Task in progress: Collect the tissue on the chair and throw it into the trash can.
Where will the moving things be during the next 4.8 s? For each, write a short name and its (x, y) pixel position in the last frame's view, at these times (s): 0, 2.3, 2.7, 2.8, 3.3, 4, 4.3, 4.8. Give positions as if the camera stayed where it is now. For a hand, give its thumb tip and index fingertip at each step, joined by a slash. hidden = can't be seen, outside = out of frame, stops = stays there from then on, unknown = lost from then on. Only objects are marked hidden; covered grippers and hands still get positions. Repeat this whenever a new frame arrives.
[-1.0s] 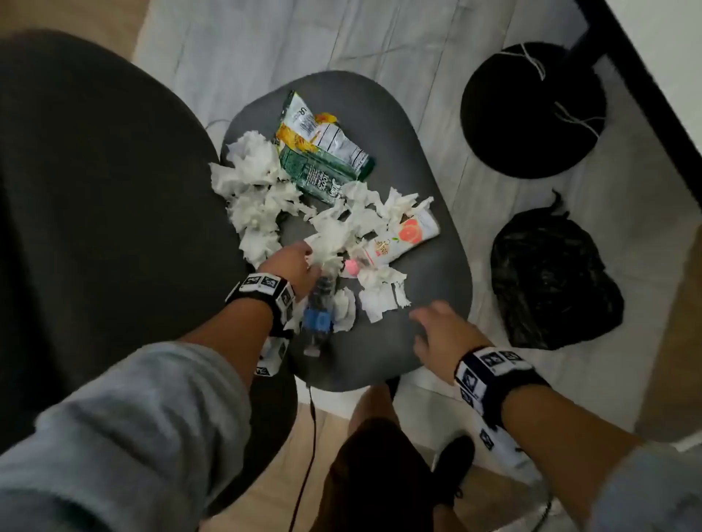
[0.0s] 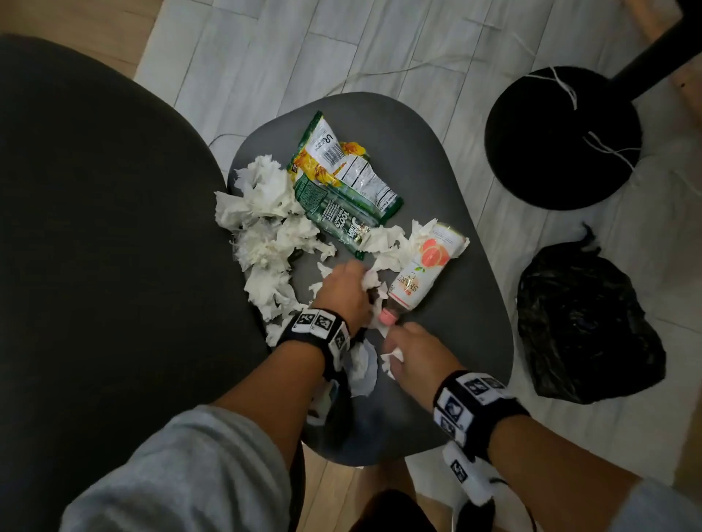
crumpled white tissue wad: (367, 283) outside (651, 370) (646, 370) (611, 366) hidden hidden hidden
crumpled white tissue wad: (392, 358) outside (658, 365) (650, 362) (650, 359) hidden hidden hidden
left hand: (361, 293)/(363, 275) outside (638, 357)/(670, 369) (634, 353)/(660, 365) (618, 354)/(610, 355) (513, 330)/(504, 326) (505, 333)/(498, 316) (505, 330)/(501, 316)
right hand: (396, 354)/(387, 347) outside (662, 369)/(645, 364) (658, 362)/(638, 359) (660, 394)/(645, 387) (607, 405)/(605, 400) (587, 404)/(584, 399) (597, 407)/(593, 399)

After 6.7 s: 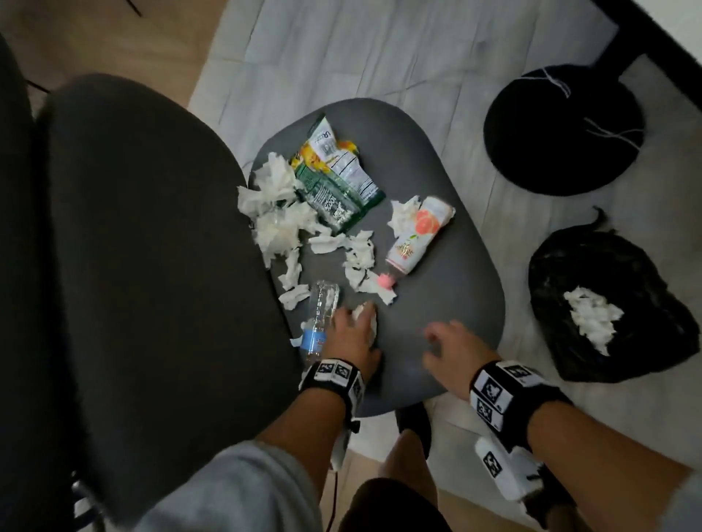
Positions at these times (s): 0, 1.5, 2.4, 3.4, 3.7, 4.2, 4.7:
bunch of white tissue scraps: (365, 318) (302, 266) (283, 257) (664, 334) (630, 338) (596, 342) hidden
bunch of white tissue scraps: (351, 252) (360, 221) (366, 195) outside hidden hidden hidden
left hand: (377, 354)/(371, 308) (299, 278)/(296, 268) (284, 267)/(282, 267) (680, 338)/(697, 333) (686, 327)/(670, 352) (589, 349)/(605, 352) (641, 328)/(605, 320)
right hand: (428, 356)/(427, 341) (377, 217)/(359, 215) (379, 209)/(377, 201) outside outside/(682, 386) (665, 372)/(663, 371) (664, 417)/(653, 411)

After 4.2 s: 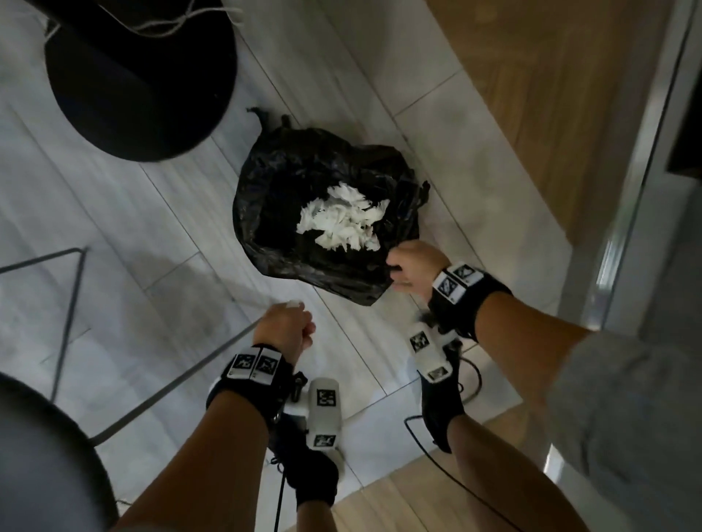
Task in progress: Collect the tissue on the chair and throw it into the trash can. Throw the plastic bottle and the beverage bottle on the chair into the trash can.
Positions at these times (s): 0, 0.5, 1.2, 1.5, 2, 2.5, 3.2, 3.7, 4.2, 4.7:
left hand: (300, 314)/(306, 311) (318, 246)/(304, 255) outside outside outside outside outside outside outside outside
right hand: (384, 259)/(386, 256) (410, 315)/(409, 306) outside outside outside outside outside outside outside outside

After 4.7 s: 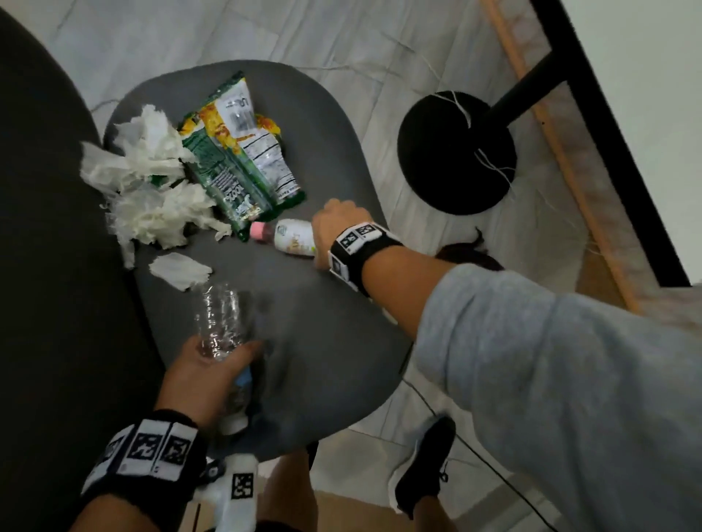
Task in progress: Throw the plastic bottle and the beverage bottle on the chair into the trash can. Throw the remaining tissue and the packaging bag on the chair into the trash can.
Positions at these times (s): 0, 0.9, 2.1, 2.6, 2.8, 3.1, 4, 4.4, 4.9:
clear plastic bottle with blue label: (225, 349) (456, 345) (483, 308) stops
white beverage bottle with pink cap: (302, 237) (487, 370) (470, 322) stops
large white tissue bunch: (162, 214) (162, 214) (162, 214) (162, 214) (162, 214) (162, 214) (165, 278) (186, 287) (174, 277)
green foil scrap with tissue: hidden hidden hidden hidden hidden hidden (149, 212) (161, 223) (211, 249)
left hand: (262, 345)/(245, 344) (536, 352)/(510, 359) (499, 369)/(484, 370) (454, 451)/(437, 441) (397, 419)/(380, 419) (224, 294)/(217, 294) (159, 292)/(149, 275) (222, 285)/(169, 265) (178, 289)/(168, 283)
right hand: (319, 246)/(322, 224) (523, 360)/(502, 373) (526, 442)/(524, 444) unknown

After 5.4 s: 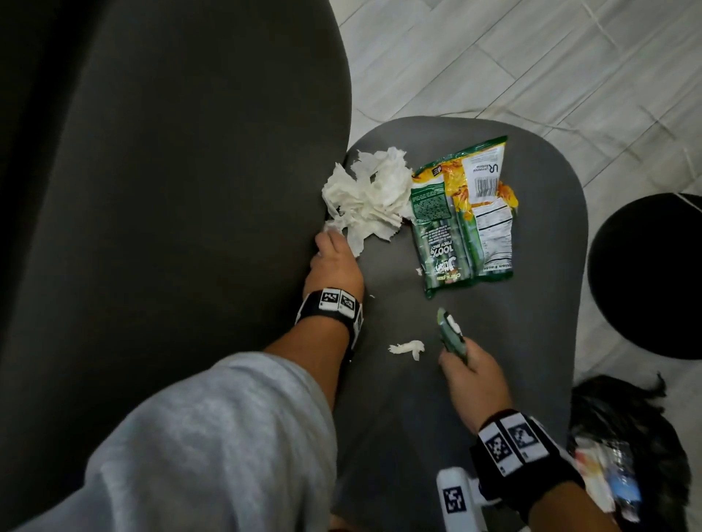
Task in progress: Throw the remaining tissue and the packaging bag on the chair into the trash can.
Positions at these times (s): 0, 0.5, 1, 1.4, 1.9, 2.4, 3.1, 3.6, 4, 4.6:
large white tissue bunch: (352, 272) (356, 246) (360, 221) (372, 314) (421, 385) outside (544, 504) (609, 500) (609, 500) hidden
green foil scrap with tissue: (451, 333) (402, 353) (425, 407) (507, 441) outside outside hidden hidden hidden hidden
left hand: (336, 257)/(328, 229) (358, 251)/(341, 238) (355, 232)/(349, 220) (378, 285)/(380, 299) (493, 355)/(466, 355) outside outside/(587, 523) outside/(638, 511) outside unknown
right hand: (446, 357)/(444, 365) (407, 355)/(415, 333) (426, 413)/(430, 411) (466, 413)/(490, 445) (571, 505)/outside outside outside outside outside unknown

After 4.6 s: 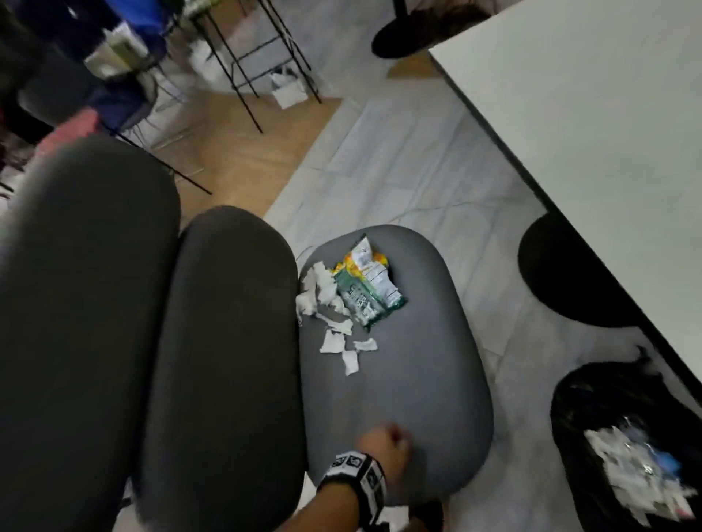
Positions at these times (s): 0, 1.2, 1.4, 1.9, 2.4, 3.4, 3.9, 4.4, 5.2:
bunch of white tissue scraps: (316, 291) (319, 300) (320, 302) (318, 361) (306, 353) (322, 333) (331, 314) (318, 314) (331, 310)
torn white tissue strips: (347, 342) (347, 342) (347, 342) (338, 344) (334, 329) (347, 321) (347, 309) (367, 351) (360, 357)

